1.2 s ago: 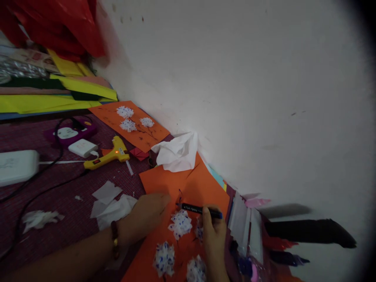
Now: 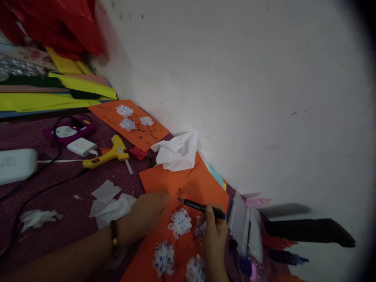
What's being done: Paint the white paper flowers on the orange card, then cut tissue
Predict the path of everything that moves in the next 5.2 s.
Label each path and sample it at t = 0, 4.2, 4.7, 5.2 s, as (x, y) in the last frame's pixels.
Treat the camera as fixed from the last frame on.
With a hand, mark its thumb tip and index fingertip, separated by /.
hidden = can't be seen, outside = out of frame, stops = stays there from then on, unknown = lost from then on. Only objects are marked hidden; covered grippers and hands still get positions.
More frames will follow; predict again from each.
black marker pen with blue end: (203, 208) outside outside outside
right hand: (208, 206)/(205, 211) outside outside outside

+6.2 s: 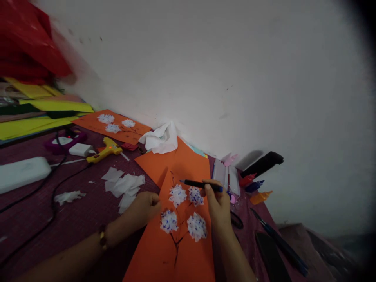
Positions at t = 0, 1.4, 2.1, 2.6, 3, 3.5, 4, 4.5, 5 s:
black marker pen with blue end: (201, 185) (215, 215) (211, 216) (211, 218) (206, 221) (205, 225) (206, 222) (201, 217) (200, 218)
left hand: (159, 206)/(152, 209) (153, 213)/(151, 211) (158, 213)/(151, 212) stops
right hand: (207, 185)/(204, 183) (217, 215)/(216, 212) (214, 214)/(211, 214) (215, 216)/(212, 216) (212, 217)/(209, 220) (211, 218)/(209, 221) (212, 218)/(209, 220) (207, 217)/(204, 216) (206, 217)/(203, 216)

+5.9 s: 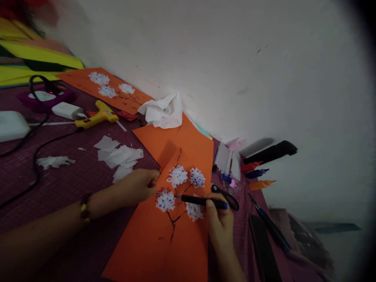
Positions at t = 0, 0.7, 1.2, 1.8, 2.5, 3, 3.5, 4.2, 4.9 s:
left hand: (155, 188)/(149, 187) (156, 187)/(150, 188) (157, 187)/(150, 189) (159, 189)/(153, 193) stops

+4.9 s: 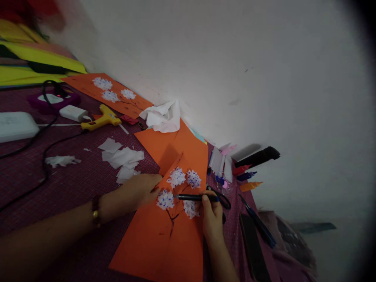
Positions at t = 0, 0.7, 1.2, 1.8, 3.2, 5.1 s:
black marker pen with blue end: (197, 197) (197, 198) (197, 197) (197, 198) (239, 193) (250, 203)
orange card with four paper flowers: (173, 212) (173, 212) (173, 212) (173, 212) (177, 203) (177, 203)
left hand: (160, 187)/(156, 192) (160, 188)/(156, 193) (160, 188)/(156, 192) (158, 187)/(157, 191) (164, 188)/(153, 193) (256, 190)/(258, 207)
right hand: (204, 195)/(202, 196) (204, 195)/(202, 196) (204, 194)/(202, 195) (205, 194)/(202, 195) (244, 193)/(242, 194) (243, 220)/(259, 200)

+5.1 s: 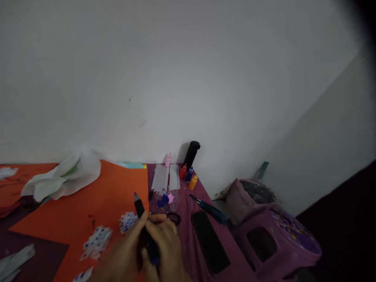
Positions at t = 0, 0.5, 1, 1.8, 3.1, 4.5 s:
black marker pen with blue end: (146, 229) (118, 244) (86, 262) (191, 199) (169, 225) (94, 270)
clear paint palette with blue and pink paint: (166, 200) (166, 200) (166, 200) (166, 200) outside outside
right hand: (146, 250)/(145, 223) (198, 228)/(201, 239) (188, 265)/(184, 268) (195, 206)/(195, 204) (179, 211)/(176, 217) (100, 265)/(99, 266)

